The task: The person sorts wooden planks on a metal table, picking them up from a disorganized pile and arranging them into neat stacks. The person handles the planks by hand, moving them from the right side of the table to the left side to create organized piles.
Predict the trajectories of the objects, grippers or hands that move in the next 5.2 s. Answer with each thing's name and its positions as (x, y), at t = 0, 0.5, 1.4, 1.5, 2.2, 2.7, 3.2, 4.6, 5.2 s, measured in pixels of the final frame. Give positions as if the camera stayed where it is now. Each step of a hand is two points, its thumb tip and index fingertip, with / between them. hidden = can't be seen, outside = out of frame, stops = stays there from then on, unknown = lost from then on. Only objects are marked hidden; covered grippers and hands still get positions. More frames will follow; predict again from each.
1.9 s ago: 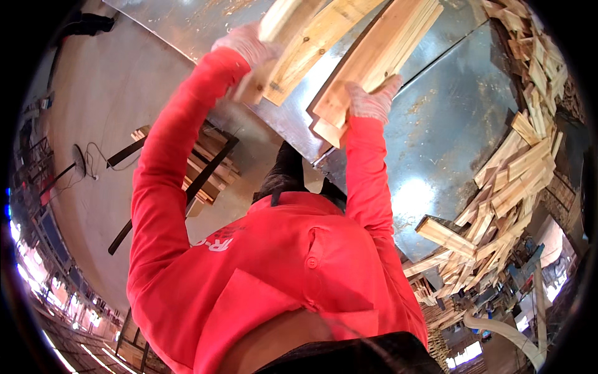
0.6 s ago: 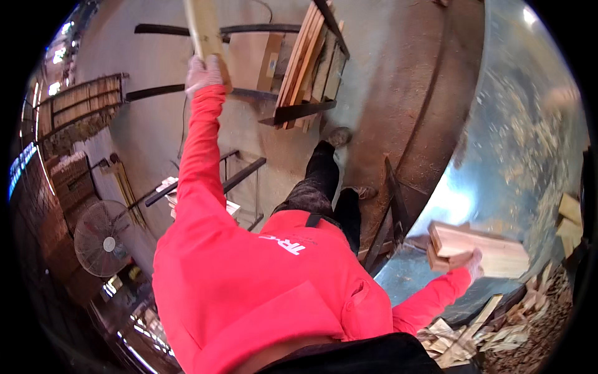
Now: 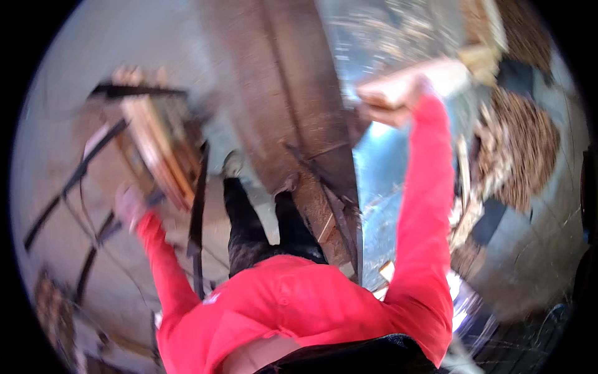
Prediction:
stack of pinkish wooden planks: (411, 87) (432, 84) (445, 110) stops
bundle of curved wooden planks: hidden hidden (452, 200) (448, 211) (421, 230) (425, 238) (424, 203) (416, 215) (420, 200)
pale wooden plank: hidden hidden (457, 163) (451, 171) (397, 227) (412, 210) (429, 191) hidden hidden
curved whitish plank: hidden hidden hidden hidden hidden hidden (456, 184) (417, 215) (420, 203)
plank with dark knots: hidden hidden hidden hidden hidden (449, 232) (449, 232) (433, 229) (476, 232)
long pale plank: hidden hidden hidden hidden hidden (425, 248) (425, 248) (425, 248) (414, 241)
left hand: (125, 187)/(131, 183) (383, 99)/(395, 54) (455, 199)/(457, 183) (450, 210)/(453, 195) (383, 238)/(380, 229) (423, 208)/(420, 212) (416, 210)/(415, 222) (417, 217)/(414, 220) (411, 212)/(408, 215)
right hand: (399, 85)/(413, 75) (423, 191)/(440, 184) (449, 205)/(441, 207) (445, 203)/(439, 205) (395, 240)/(405, 243) (427, 254)/(421, 233) (450, 202)/(462, 199) (384, 229)/(399, 236) (453, 228)/(456, 225)

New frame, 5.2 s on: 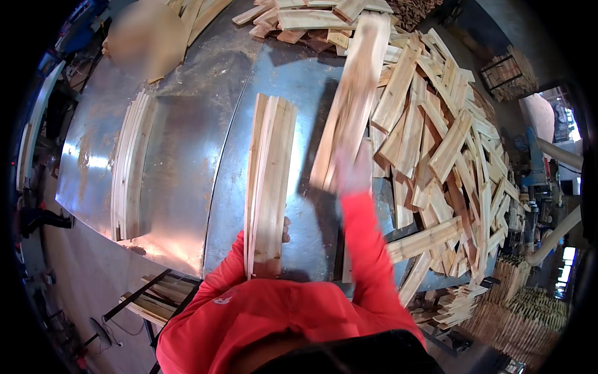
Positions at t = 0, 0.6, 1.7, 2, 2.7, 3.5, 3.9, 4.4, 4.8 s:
bundle of curved wooden planks: (269, 185) (271, 198) (276, 212) (268, 212) (259, 196) (177, 187) (147, 184) stops
light streaked plank: hidden hidden hidden hidden (285, 188) (250, 179) (255, 179) (229, 181) (129, 334)
left hand: (268, 212)/(284, 210) (276, 213)/(289, 213) (289, 224)/(258, 195) (261, 208)/(249, 199) (240, 202)/(238, 202) (186, 211)/(156, 191) (151, 204)/(136, 181) (243, 253)/(217, 225) (158, 343)/(143, 339)
right hand: (342, 145)/(353, 130) (340, 198)/(350, 189) (301, 255)/(305, 237) (290, 249)/(275, 228) (268, 235)/(275, 215) (187, 249)/(191, 237) (243, 204)/(277, 186) (227, 207)/(246, 186) (182, 293)/(174, 279)

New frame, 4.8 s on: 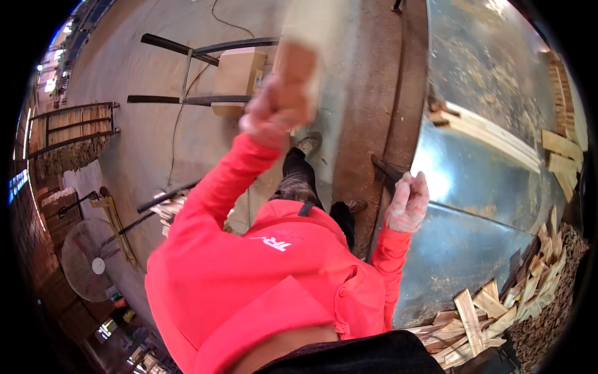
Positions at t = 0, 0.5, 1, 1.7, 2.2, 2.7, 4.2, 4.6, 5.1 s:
light streaked plank: (304, 56) (295, 66) hidden hidden hidden hidden hidden hidden hidden
bundle of light wooden planks: hidden hidden hidden (477, 312) (446, 303) (430, 252) (443, 242) (447, 255) (445, 266)
reddish wooden plank: hidden hidden hidden hidden (475, 310) (433, 283) (428, 274) hidden hidden
left hand: (290, 112)/(290, 80) (273, 103)/(273, 91) (295, 185)/(299, 181) (471, 316)/(477, 301) (430, 310)/(429, 299) (428, 262)/(420, 244) (427, 251)/(443, 229) (425, 264)/(443, 236) (427, 277)/(448, 247)
right hand: (404, 187)/(420, 176) (350, 219)/(367, 216) (375, 324)/(392, 318) (467, 347)/(464, 352) (451, 333)/(460, 337) (431, 336)/(443, 340) (410, 283)/(410, 277) (458, 306)/(465, 319) (403, 303)/(414, 307)

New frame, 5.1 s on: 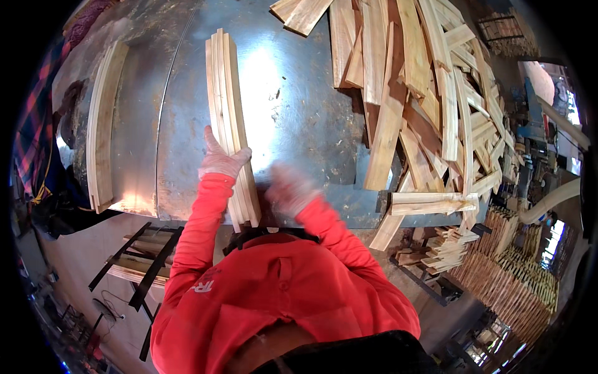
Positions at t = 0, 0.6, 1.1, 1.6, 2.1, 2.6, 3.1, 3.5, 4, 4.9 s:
bundle of curved wooden planks: (103, 126) (103, 126) (103, 126) (103, 126) (103, 126) (103, 130) (90, 171) stops
bundle of light wooden planks: (229, 126) (228, 134) (223, 136) (239, 131) (151, 118) (126, 130) (116, 143) (116, 143) (130, 149) (140, 112)
tan wooden plank: (385, 140) (245, 129) (227, 135) hidden hidden hidden hidden hidden hidden hidden
bark-edged plank: hidden hidden (346, 59) (260, 101) (170, 87) (139, 97) (106, 294) (147, 321) hidden hidden
pale curved plank: hidden hidden hidden hidden hidden hidden hidden hidden (155, 122) (116, 193)
left hand: (246, 149)/(206, 131) (241, 166)/(199, 144) (213, 165)/(209, 143) (221, 139)/(218, 145) (142, 158)/(138, 154) (100, 162)/(101, 161) (130, 288)/(123, 274) (161, 316)/(161, 316) (153, 291)/(157, 291) (154, 273)/(149, 254)
right hand: (287, 175)/(303, 149) (245, 177)/(251, 154) (341, 107)/(355, 88) (258, 136)/(255, 125) (165, 162)/(179, 127) (136, 164)/(151, 132) (166, 279)/(140, 262) (131, 173)/(145, 150) (152, 150)/(156, 141) (148, 143)/(159, 121)

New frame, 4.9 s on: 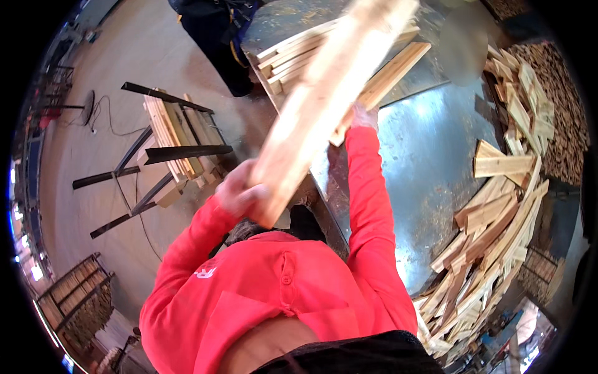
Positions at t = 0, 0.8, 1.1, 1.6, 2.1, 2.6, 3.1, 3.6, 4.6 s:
pale curved plank: (327, 98) (150, 205) (139, 142) (176, 128) hidden hidden hidden hidden hidden
bundle of pale knotty planks: hidden hidden hidden hidden (485, 288) (449, 288) (494, 204) (459, 219) (428, 218)
left hand: (266, 188)/(267, 165) (149, 219)/(138, 210) (151, 158)/(151, 162) (178, 165)/(179, 156) (356, 240)/(357, 230) (444, 303)/(447, 290) (510, 222)/(509, 210) (455, 230)/(454, 222) (422, 232)/(416, 221)
right hand: (353, 99)/(369, 96) (147, 191)/(140, 186) (180, 186)/(170, 178) (314, 217)/(317, 204) (464, 290)/(478, 297) (450, 308)/(451, 303) (483, 242)/(494, 257) (469, 254)/(469, 260) (451, 264)/(466, 259)

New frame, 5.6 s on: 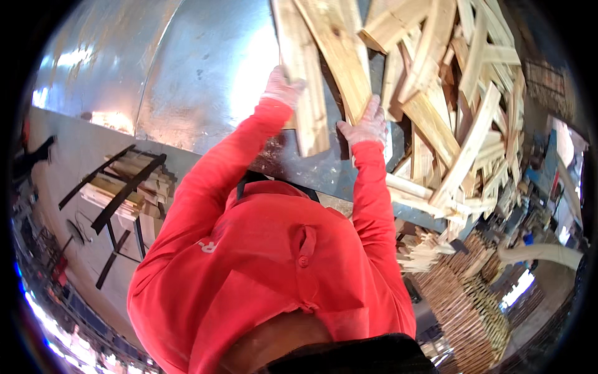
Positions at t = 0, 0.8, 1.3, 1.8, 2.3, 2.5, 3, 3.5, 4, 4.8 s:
bundle of pale knotty planks: (301, 75) (225, 70) (217, 58) (217, 85) (131, 68) (104, 69) (101, 48) (101, 48) hidden hidden
wide golden plank: (338, 56) (257, 54) (223, 50) (223, 83) (132, 52) (112, 56) (171, 2) outside hidden hidden
bunch of tan planks: hidden hidden hidden hidden hidden hidden hidden hidden (429, 15) (387, 66)
left hand: (302, 80)/(286, 69) (212, 99)/(184, 77) (223, 112)/(194, 87) (214, 108)/(226, 103) (121, 89)/(127, 87) (111, 85)/(99, 83) (103, 105)/(91, 105) outside unknown
right hand: (343, 123)/(378, 96) (233, 114)/(246, 97) (244, 135)/(241, 126) (216, 108)/(240, 78) (124, 107)/(163, 67) (114, 98)/(131, 83) (202, 58)/(182, 53) (319, 71)/(280, 68) (455, 129)/(470, 135) (458, 65)/(481, 78)

